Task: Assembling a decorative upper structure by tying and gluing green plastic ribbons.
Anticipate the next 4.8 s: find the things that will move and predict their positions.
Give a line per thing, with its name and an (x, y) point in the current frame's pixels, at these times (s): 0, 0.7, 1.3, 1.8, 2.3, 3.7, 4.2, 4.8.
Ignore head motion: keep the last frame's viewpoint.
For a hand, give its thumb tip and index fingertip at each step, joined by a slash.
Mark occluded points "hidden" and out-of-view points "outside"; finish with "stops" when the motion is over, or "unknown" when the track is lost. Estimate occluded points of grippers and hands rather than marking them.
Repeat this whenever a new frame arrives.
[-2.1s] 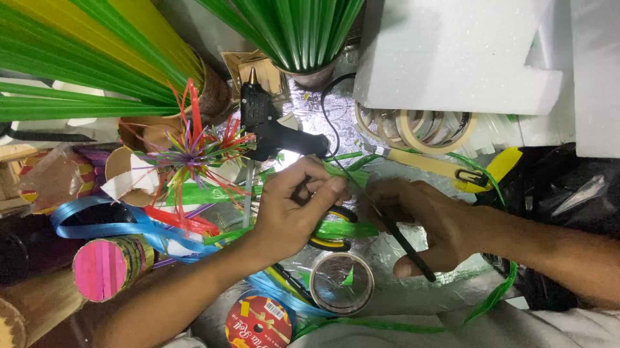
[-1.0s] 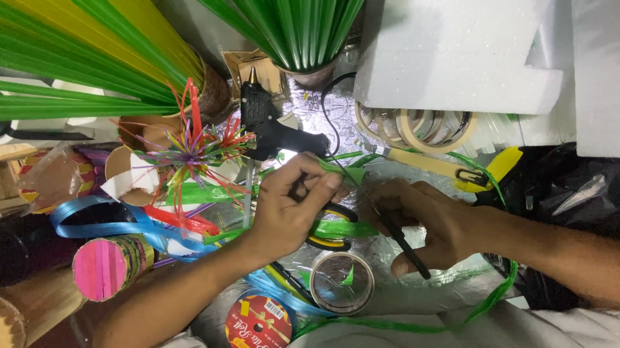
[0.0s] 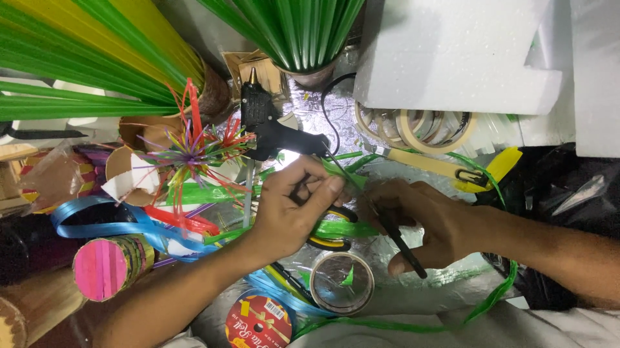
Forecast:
small green ribbon leaf piece: (349, 176) (350, 179) (346, 179) (350, 179) (348, 178) (349, 186) stops
left hand: (335, 181)/(336, 186) (337, 186)/(335, 189) (322, 180)/(337, 178) (332, 181)/(330, 181) (335, 179)/(334, 181) (334, 185)/(332, 186) (336, 187)/(335, 190) (337, 191)/(336, 193)

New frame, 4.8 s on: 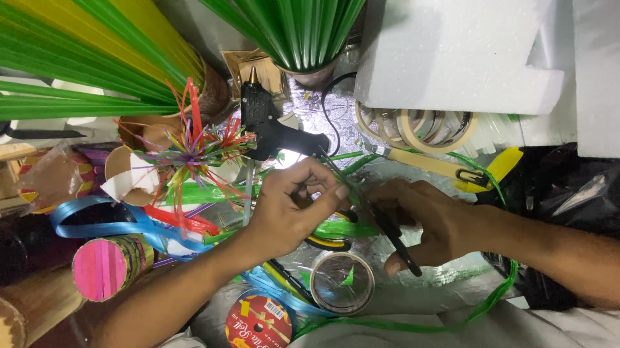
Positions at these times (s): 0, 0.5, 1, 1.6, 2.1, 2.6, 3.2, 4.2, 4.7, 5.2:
black-handled scissors: (373, 210) (378, 214) (374, 212) (373, 212) (375, 213) (375, 213) (386, 205) (398, 158) (467, 168) (467, 168)
small green ribbon leaf piece: (351, 190) (354, 194) (355, 195) (355, 194) (355, 194) (354, 196) (350, 187) (335, 180) (343, 185) (362, 185)
left hand: (338, 191)/(336, 193) (337, 195)/(336, 196) (343, 193)/(341, 195) (341, 196)/(340, 196) (345, 199)/(345, 200) (343, 199)/(344, 202) (333, 185)/(335, 186) (335, 188)/(327, 180) (348, 207)/(347, 164) (333, 189)/(343, 170)
right hand: (388, 273)/(363, 203) (393, 279)/(363, 206) (387, 276)/(360, 201) (390, 272)/(365, 204) (390, 276)/(363, 206) (391, 274)/(365, 206) (381, 260)/(367, 188) (458, 186)/(421, 177) (355, 200)/(343, 190) (363, 172)/(356, 181)

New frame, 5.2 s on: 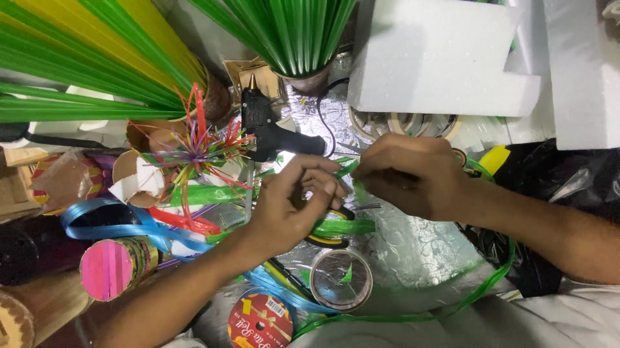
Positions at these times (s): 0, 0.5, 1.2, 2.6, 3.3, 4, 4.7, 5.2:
small green ribbon leaf piece: (356, 180) (363, 205) (406, 174) (394, 184) (388, 180) (385, 174) (355, 178) (355, 179)
thin yellow strip: hidden hidden hidden hidden (358, 188) (356, 204) (342, 222) (322, 232)
left hand: (330, 186)/(339, 167) (347, 200)/(348, 196) (377, 289)/(355, 294) (332, 198)/(318, 198) (352, 198)/(357, 190) (362, 187)/(362, 185) (349, 191)/(354, 187) (348, 201)/(358, 204)
right hand: (358, 168)/(351, 176) (360, 193)/(357, 198) (394, 168)/(391, 167) (363, 184)/(363, 187) (364, 178)/(367, 176) (365, 177)/(363, 166) (364, 178)/(361, 170) (362, 196)/(360, 188)

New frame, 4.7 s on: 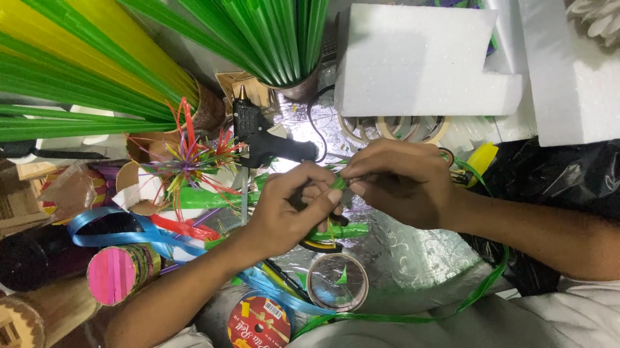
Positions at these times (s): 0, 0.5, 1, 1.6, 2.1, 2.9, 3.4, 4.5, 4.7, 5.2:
small green ribbon leaf piece: (340, 182) (341, 182) (357, 169) (355, 165) (353, 165) (363, 170) (357, 171) (380, 271) (374, 275) (354, 318)
thin yellow strip: (330, 224) (311, 235) (345, 190) (344, 184) (340, 183) (347, 189) (343, 188) (367, 287) (362, 291) (325, 236)
black hot glue gun: (255, 136) (255, 136) (255, 136) (255, 136) (255, 136) (255, 136) (255, 136) (254, 134) (252, 134) (287, 157)
left hand: (336, 194)/(341, 190) (336, 204)/(346, 207) (338, 196)/(347, 190) (341, 187)/(346, 178) (337, 186)/(343, 180) (340, 192)/(347, 183) (338, 193)/(345, 185) (339, 285)/(360, 274) (332, 285)/(354, 278) (323, 339)/(324, 325)
right hand: (348, 181)/(344, 174) (347, 199)/(345, 191) (352, 191)/(363, 195) (352, 181)/(357, 183) (352, 181)/(351, 178) (356, 182)/(359, 183) (369, 169)/(361, 183) (285, 140)/(273, 116) (293, 145)/(275, 119) (314, 182)/(308, 141)

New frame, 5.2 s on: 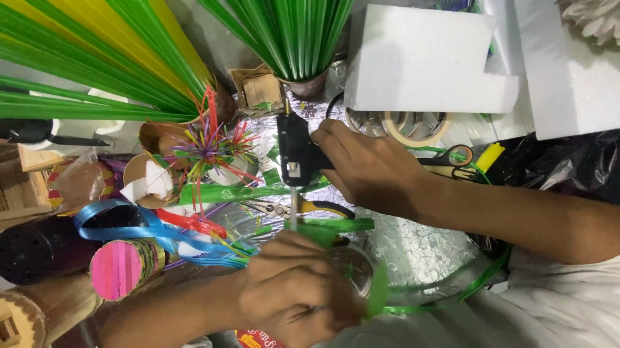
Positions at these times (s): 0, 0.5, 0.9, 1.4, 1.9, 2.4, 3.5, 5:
small green ribbon leaf piece: (378, 290) (313, 155) (350, 161) (350, 165) (365, 179) (369, 178) (308, 215) (332, 173)
thin yellow strip: (342, 221) (309, 177) (345, 179) (339, 182) (332, 185) (331, 191) (301, 223) (322, 175)
black hot glue gun: (296, 151) (409, 184) (440, 168) (436, 145) (390, 171) (392, 170) (398, 158) (397, 156)
left hand: (350, 310)/(348, 299) (306, 184)/(309, 177) (338, 188)/(343, 179) (331, 181)/(339, 171) (372, 197)/(353, 159) (359, 192)/(350, 184) (295, 226)/(284, 228) (319, 184)/(329, 185)
right hand: (322, 176)/(318, 135) (360, 193)/(352, 161) (371, 171)/(384, 171) (367, 164)/(384, 164) (355, 191)/(358, 176) (352, 198)/(353, 180) (351, 179)/(361, 174) (350, 173)/(353, 161)

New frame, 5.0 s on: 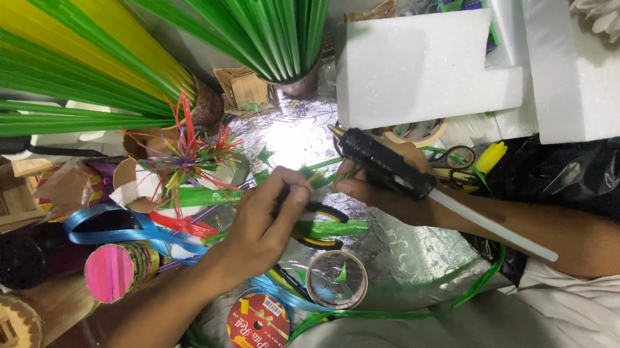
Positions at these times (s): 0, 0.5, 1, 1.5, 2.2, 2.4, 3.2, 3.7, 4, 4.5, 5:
small green ribbon leaf piece: (318, 180) (338, 180) (309, 161) (287, 170) (306, 184) (306, 183) hidden hidden hidden hidden hidden
thin yellow strip: (308, 183) (330, 196) hidden hidden hidden hidden (333, 191) (296, 166) (300, 174) stops
black hot glue gun: (385, 164) (388, 159) (378, 163) (404, 153) (395, 156) (393, 155) (385, 159) (374, 191) (372, 197) (379, 190) (376, 193)
left hand: (304, 192)/(315, 192) (330, 201)/(322, 190) (311, 175)/(309, 188) (291, 183)/(282, 193) (323, 190)/(305, 191) (318, 189)/(309, 152) (318, 193)/(331, 194) (279, 176)/(295, 173) (283, 179)/(299, 177) stops
right hand: (337, 179)/(341, 167) (336, 188)/(338, 173) (336, 214)/(336, 182) (350, 179)/(368, 189) (340, 193)/(345, 180) (336, 193)/(342, 179) (335, 191)/(339, 179) (343, 195)/(349, 190) (346, 200)/(355, 194) (355, 189)/(360, 187) (350, 184)/(363, 191)

